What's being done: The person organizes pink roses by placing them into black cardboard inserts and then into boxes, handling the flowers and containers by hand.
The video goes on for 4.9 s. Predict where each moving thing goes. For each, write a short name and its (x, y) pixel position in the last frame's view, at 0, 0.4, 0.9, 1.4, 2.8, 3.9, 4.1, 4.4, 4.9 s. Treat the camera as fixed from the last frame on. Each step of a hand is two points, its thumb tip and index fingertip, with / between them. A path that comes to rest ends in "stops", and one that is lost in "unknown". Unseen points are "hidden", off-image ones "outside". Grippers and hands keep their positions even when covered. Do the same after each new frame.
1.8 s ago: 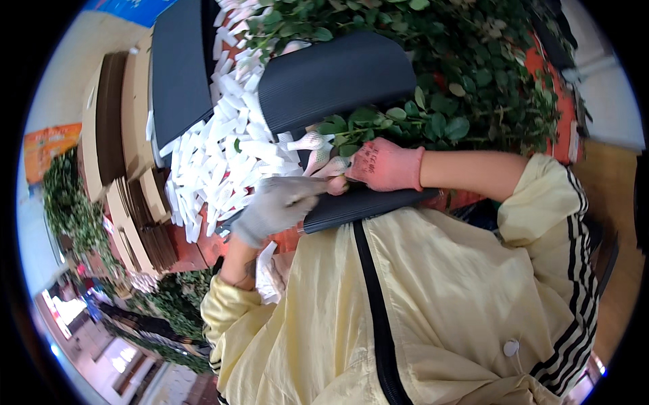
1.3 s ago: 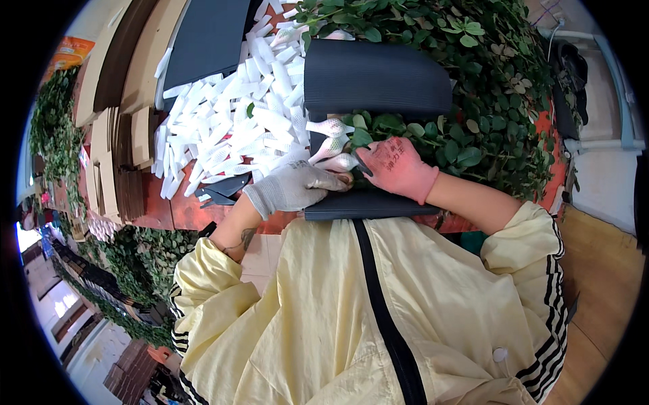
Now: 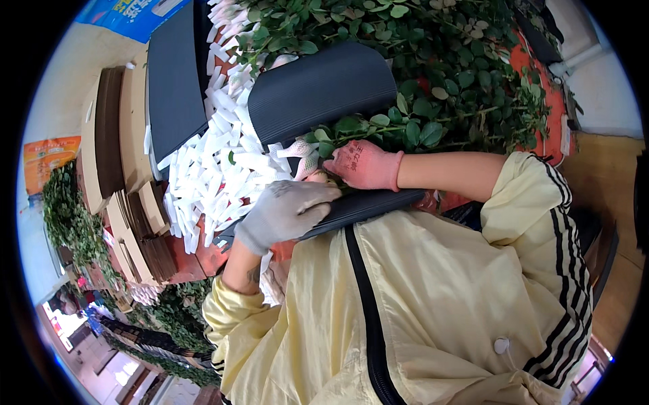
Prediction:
bunch of pink roses: (390, 147) (391, 145) (388, 144) (395, 144) (394, 144) (381, 157) (380, 155) (383, 150) (394, 154)
white mesh bud sleeve: (295, 150) (295, 150) (295, 150) (317, 171) (304, 149) (304, 149) (304, 149) (304, 152) (310, 146)
left hand: (326, 207)/(335, 193) (334, 198)/(337, 186) (334, 197)/(334, 184) (335, 197)/(335, 188) (334, 199)/(333, 186) (284, 180)/(278, 177) (247, 181)/(247, 168) (321, 186)/(322, 163) (328, 187)/(324, 164)
right hand: (344, 173)/(338, 165) (353, 176)/(340, 162) (346, 150)/(329, 129) (360, 169)/(343, 149) (342, 159)/(341, 150) (337, 159)/(335, 153) (335, 160)/(333, 153) (346, 164)/(336, 150) (338, 136)/(329, 127)

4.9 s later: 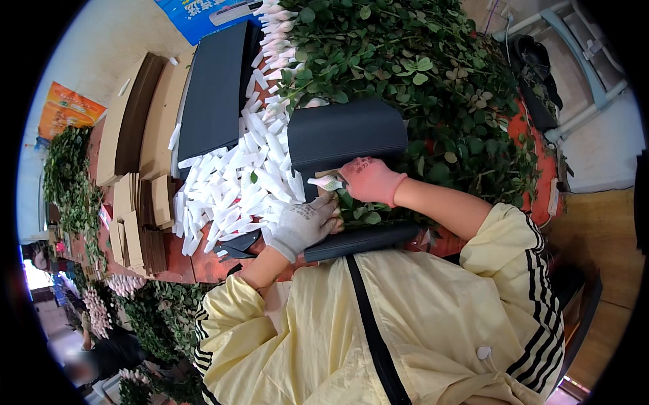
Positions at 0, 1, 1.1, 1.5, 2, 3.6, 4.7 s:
bunch of pink roses: (396, 200) (394, 196) (393, 197) (391, 199) (392, 200) (383, 200) (381, 195)
left hand: (335, 221)/(335, 200) (336, 220)/(337, 201) (332, 213)/(332, 197) (315, 184)/(309, 187) (317, 185)/(314, 183) (341, 214)/(337, 198) (340, 218)/(337, 207)
right hand: (351, 179)/(344, 170) (353, 188)/(342, 177) (352, 189)/(341, 180) (351, 187)/(341, 176) (352, 182)/(345, 174) (283, 115)/(274, 105) unknown

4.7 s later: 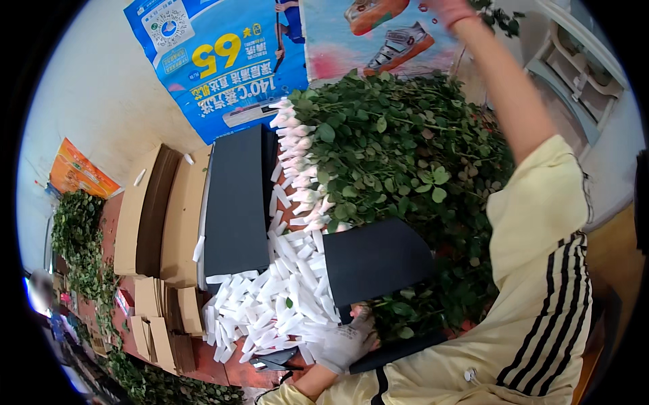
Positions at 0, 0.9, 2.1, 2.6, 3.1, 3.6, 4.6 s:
bunch of pink roses: (411, 309) (410, 312) (420, 317) (417, 316) (417, 316) (411, 314) (402, 324)
single long-stemmed pink rose: (477, 12) (509, 24) (407, 293) (400, 286) (400, 283) (404, 285) (396, 294)
white mesh bud sleeve: hidden hidden (359, 298) (357, 295) (355, 294) (354, 293) (337, 299)
left hand: (375, 333)/(372, 324) (373, 333)/(371, 319) (373, 330)/(368, 317) (376, 331)/(369, 319) (377, 337)/(371, 321) (345, 296)/(335, 299) (321, 300)/(320, 309)
right hand: outside (515, 16)/(514, 13) (439, 292)/(432, 281) (389, 297)/(377, 290) (381, 296)/(369, 290) (380, 295)/(373, 287) (370, 300)/(358, 291)

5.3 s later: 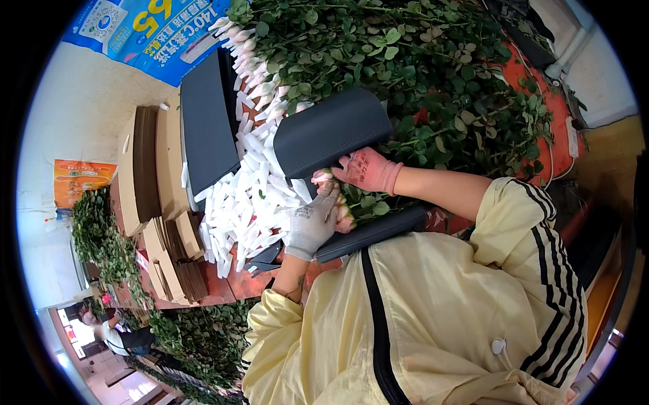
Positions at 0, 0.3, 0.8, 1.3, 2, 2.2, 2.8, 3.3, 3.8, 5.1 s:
black corrugated wrapping sheet: (334, 138) (334, 138) (334, 138) (334, 138) (334, 138) (334, 138) (334, 138) (335, 135) (361, 227) (364, 170)
left hand: (335, 206)/(337, 186) (321, 200)/(330, 186) (324, 197)/(324, 188) (327, 194)/(333, 186) (334, 199)/(329, 188) (337, 199)/(333, 187) (340, 210)/(329, 189) (287, 189)/(280, 174) (312, 227)/(305, 203) (204, 239)/(179, 242)
right hand: (349, 176)/(341, 169) (350, 175)/(342, 168) (362, 201)/(362, 188) (358, 198)/(357, 187) (362, 204)/(360, 192) (365, 212)/(365, 199) (364, 222)/(364, 207) (368, 77)/(363, 63) (416, 162)/(379, 159) (364, 215)/(346, 192)

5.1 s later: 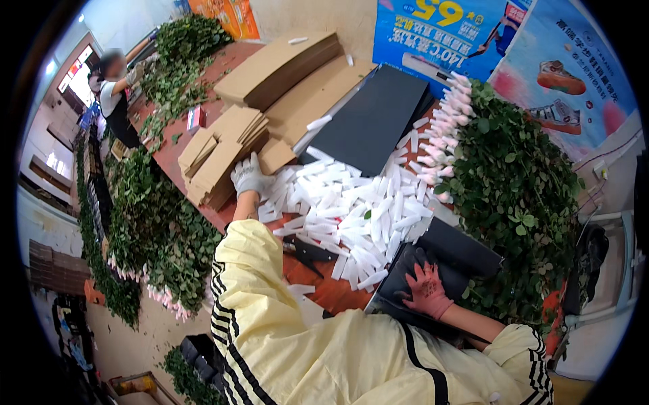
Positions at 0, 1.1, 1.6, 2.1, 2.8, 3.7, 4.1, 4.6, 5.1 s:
black corrugated wrapping sheet: (436, 275) (436, 271) (427, 277) (434, 271) (438, 268) (429, 283) (422, 284) (430, 276) (437, 272)
small brown cardboard piece: (274, 156) (418, 283) (459, 292) (424, 278) (417, 272) (419, 280) stops
bunch of pink roses in mesh sleeves: hidden hidden hidden hidden hidden (516, 136) (496, 123) (578, 112) (484, 191)
left hand: (273, 178)/(251, 153) (396, 283)/(413, 280) (416, 321)/(416, 304) (405, 314)/(399, 304) (407, 316)/(403, 302) (395, 321)/(394, 316) (403, 323)/(395, 324) (389, 317)/(401, 314) (389, 314)/(405, 311)
right hand: (402, 300)/(407, 275) (413, 299)/(407, 270) (472, 296)/(461, 291) (434, 283)/(436, 284) (422, 287)/(431, 279) (490, 128)/(502, 112) (492, 119)/(494, 113) (576, 132)/(583, 120) (478, 185)/(475, 169)

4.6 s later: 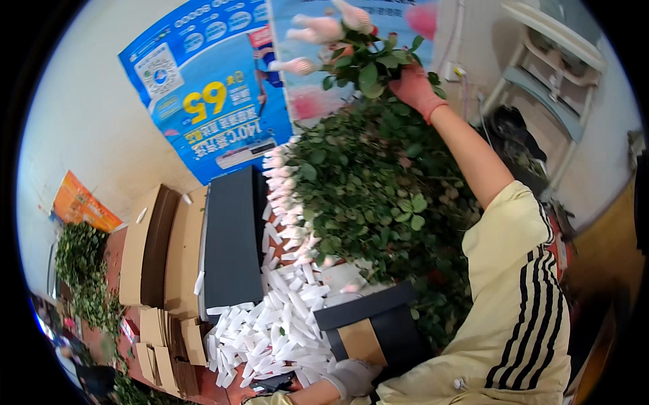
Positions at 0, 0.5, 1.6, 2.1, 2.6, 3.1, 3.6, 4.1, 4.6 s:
bunch of pink roses in mesh sleeves: (375, 61) (359, 215) (344, 216) (527, 107) (608, 130) (396, 322) (393, 322) (391, 329) (391, 330)
left hand: (369, 382)/(380, 369) (360, 387)/(374, 371) (331, 249)/(332, 241) (374, 377)/(376, 359) (371, 384)/(364, 370) (372, 384)/(365, 370) (355, 356)/(346, 357) (354, 356)/(342, 359) (350, 362)/(343, 361)
right hand: (387, 83)/(385, 63) (349, 217)/(335, 206) (346, 248)/(349, 194) (530, 109)/(530, 95) unknown

